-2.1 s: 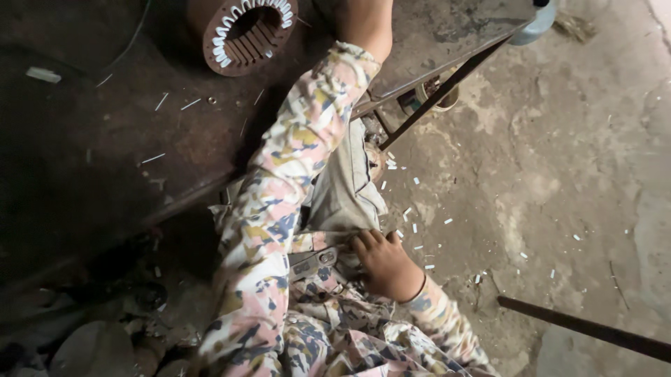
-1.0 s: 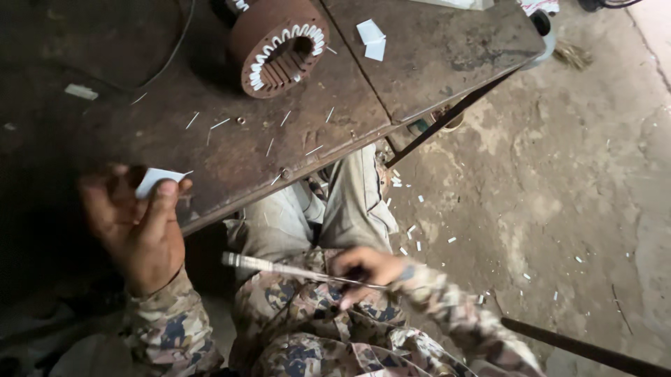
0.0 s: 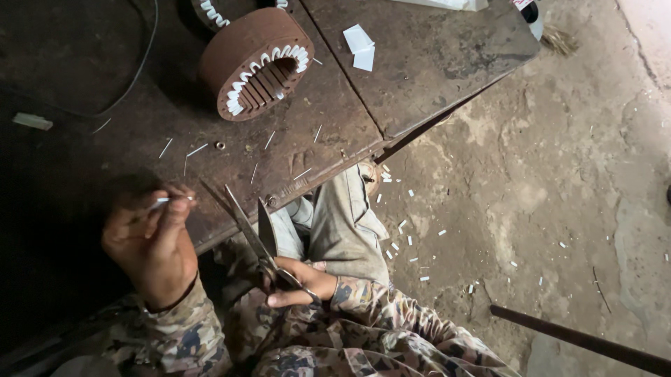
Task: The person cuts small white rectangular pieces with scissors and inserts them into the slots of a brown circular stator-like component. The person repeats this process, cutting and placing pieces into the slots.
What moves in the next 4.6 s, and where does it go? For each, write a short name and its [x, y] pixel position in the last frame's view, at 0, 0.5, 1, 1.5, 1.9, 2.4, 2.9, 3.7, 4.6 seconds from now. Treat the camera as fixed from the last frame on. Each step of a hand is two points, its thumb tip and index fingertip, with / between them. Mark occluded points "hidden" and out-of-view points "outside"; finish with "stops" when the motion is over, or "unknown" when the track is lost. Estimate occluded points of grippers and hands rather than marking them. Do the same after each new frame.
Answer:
large metal scissors: [266, 262] [279, 260] [289, 263] [293, 261] [298, 263] [299, 265] [300, 264] [292, 264] [299, 264]
small white paper piece: [168, 200] [242, 209] [242, 207] [239, 211] [238, 213] [238, 211] [236, 208] [226, 206] [235, 212]
left hand: [182, 200]/[168, 200] [234, 209]/[229, 198] [241, 204]/[247, 190] [235, 208]/[240, 196] [235, 210]/[237, 197] [235, 211]/[237, 198] [232, 207]/[233, 197] [235, 207]/[232, 195] [241, 213]/[240, 207]
right hand: [271, 305]/[266, 287] [281, 303]/[274, 281] [275, 305]/[287, 293] [287, 302]/[292, 287] [292, 301]/[292, 289] [293, 300]/[295, 290] [295, 299]/[293, 288] [285, 303]/[289, 289] [295, 300]/[302, 290]

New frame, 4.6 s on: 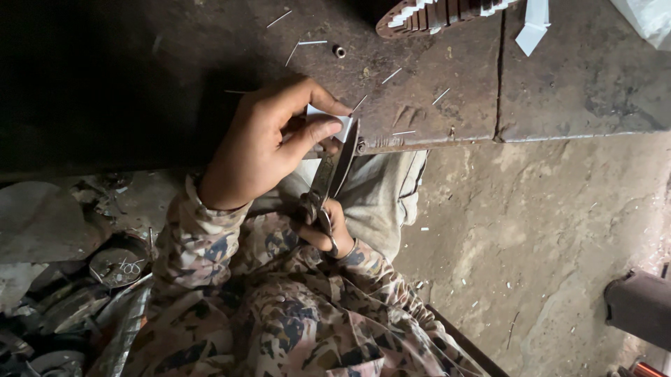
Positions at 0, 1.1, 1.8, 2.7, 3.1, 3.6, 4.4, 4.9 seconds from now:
large metal scissors: [317, 197] [330, 243] [332, 222] stops
brown circular stator: [435, 15] [435, 15] [435, 15] [435, 15] [435, 15] outside outside outside
small white paper piece: [330, 121] [357, 106] [458, 206] [446, 183] [491, 98] [508, 15] [505, 8] [503, 5]
left hand: [337, 126]/[339, 119] [336, 103]/[334, 87] [423, 201]/[430, 190] [410, 168]/[395, 164] [425, 66]/[430, 42] [414, 22]/outside [422, 18]/outside [409, 7]/outside
right hand: [299, 228]/[310, 223] [369, 272]/[363, 249] [447, 199]/[458, 193] [434, 184]/[444, 172] [458, 104]/[478, 79] [480, 37]/[495, 14] [466, 26]/[491, 18] [482, 24]/[509, 14]

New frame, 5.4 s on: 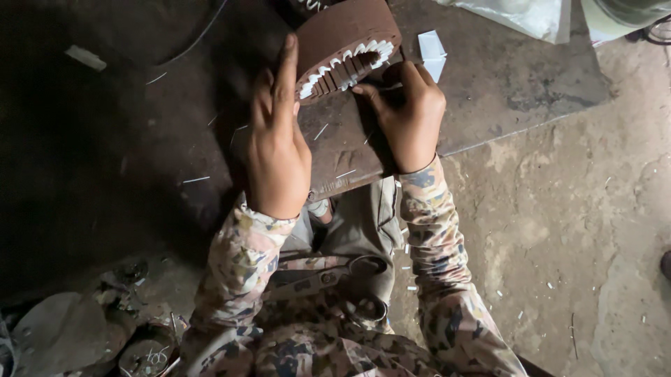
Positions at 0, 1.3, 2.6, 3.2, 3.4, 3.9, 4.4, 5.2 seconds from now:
large metal scissors: [327, 279] [327, 279] [346, 285] [354, 285] [319, 265] [283, 260] [278, 264] [287, 263]
brown circular stator: [342, 52] [326, 79] stops
small white paper piece: [431, 45] [431, 45] hidden [277, 164] [216, 194] [218, 192] [205, 200] [255, 196]
left hand: [289, 108]/[286, 56] [302, 109]/[282, 59] [437, 73]/[445, 53] [283, 179]/[278, 173] [222, 204]/[208, 206] [218, 196]/[204, 190] [230, 206]/[220, 190] [249, 199]/[253, 187]
right hand: [359, 83]/[391, 80] [383, 155]/[398, 127] [377, 309]/[370, 265] [368, 322]/[367, 295] [324, 313]/[316, 290] [285, 301]/[275, 282] [275, 304]/[271, 283] [277, 309]/[275, 280]

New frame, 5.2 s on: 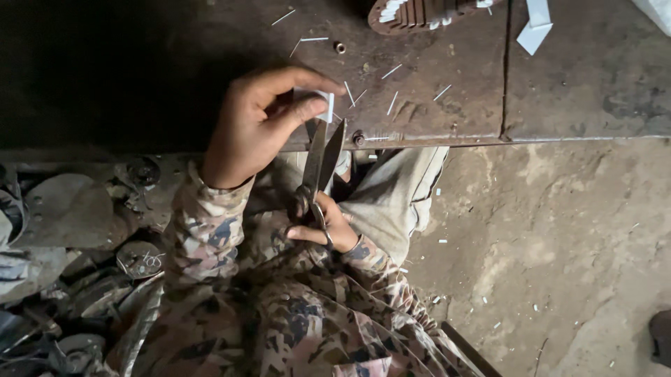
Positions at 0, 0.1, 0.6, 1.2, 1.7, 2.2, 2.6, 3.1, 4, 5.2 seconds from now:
large metal scissors: [309, 193] [311, 192] [312, 196] [310, 194] [313, 201] [312, 195] [311, 192] [312, 194] [317, 198] [359, 238]
small white paper piece: [323, 106] [323, 111] [317, 110] [314, 108] [312, 112] [302, 98] [316, 108] [316, 100] [315, 113] [414, 167]
left hand: [324, 105]/[333, 92] [325, 111]/[334, 97] [319, 110]/[328, 99] [321, 113]/[328, 95] [322, 116]/[328, 102] [316, 109]/[320, 93] [317, 110]/[316, 100] [324, 108]/[335, 93] [327, 123]/[332, 107] [385, 165]/[384, 154]
right hand: [292, 234]/[296, 206] [293, 228]/[297, 207] [291, 228]/[303, 222] [291, 230]/[295, 217] [306, 235]/[312, 225] [293, 233]/[293, 216] [292, 231]/[302, 221] [292, 230]/[302, 216] [304, 231]/[311, 221] [386, 255]/[385, 228]

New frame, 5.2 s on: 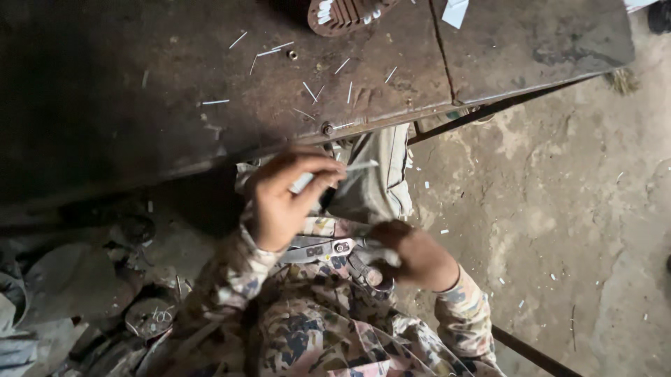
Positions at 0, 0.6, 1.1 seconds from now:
large metal scissors: [338, 247] [356, 247] [356, 247]
small white paper piece: [354, 168] [383, 173] [385, 185]
left hand: [337, 172]/[332, 162] [365, 185]/[361, 174] [369, 194]/[362, 185]
right hand: [372, 259]/[364, 233] [399, 184]/[405, 175] [405, 188]/[408, 179]

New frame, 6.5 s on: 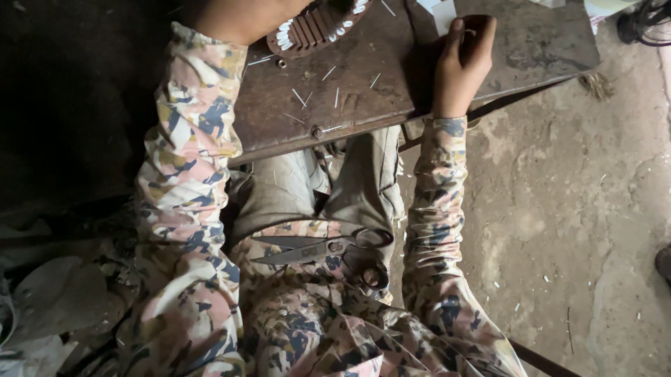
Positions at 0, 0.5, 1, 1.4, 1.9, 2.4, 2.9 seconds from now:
large metal scissors: [333, 247] [333, 247] [333, 247] [333, 247] [329, 251] [338, 232] [290, 217]
small white paper piece: [445, 18] [443, 19] [425, 57] [323, 193] [267, 173] [203, 176] [170, 161]
right hand: [459, 24]/[471, 16] [459, 21]/[465, 20] [437, 73]/[451, 61] [340, 218]/[337, 198] [373, 279]/[364, 253] [374, 260]/[357, 244] [302, 264]/[291, 236]

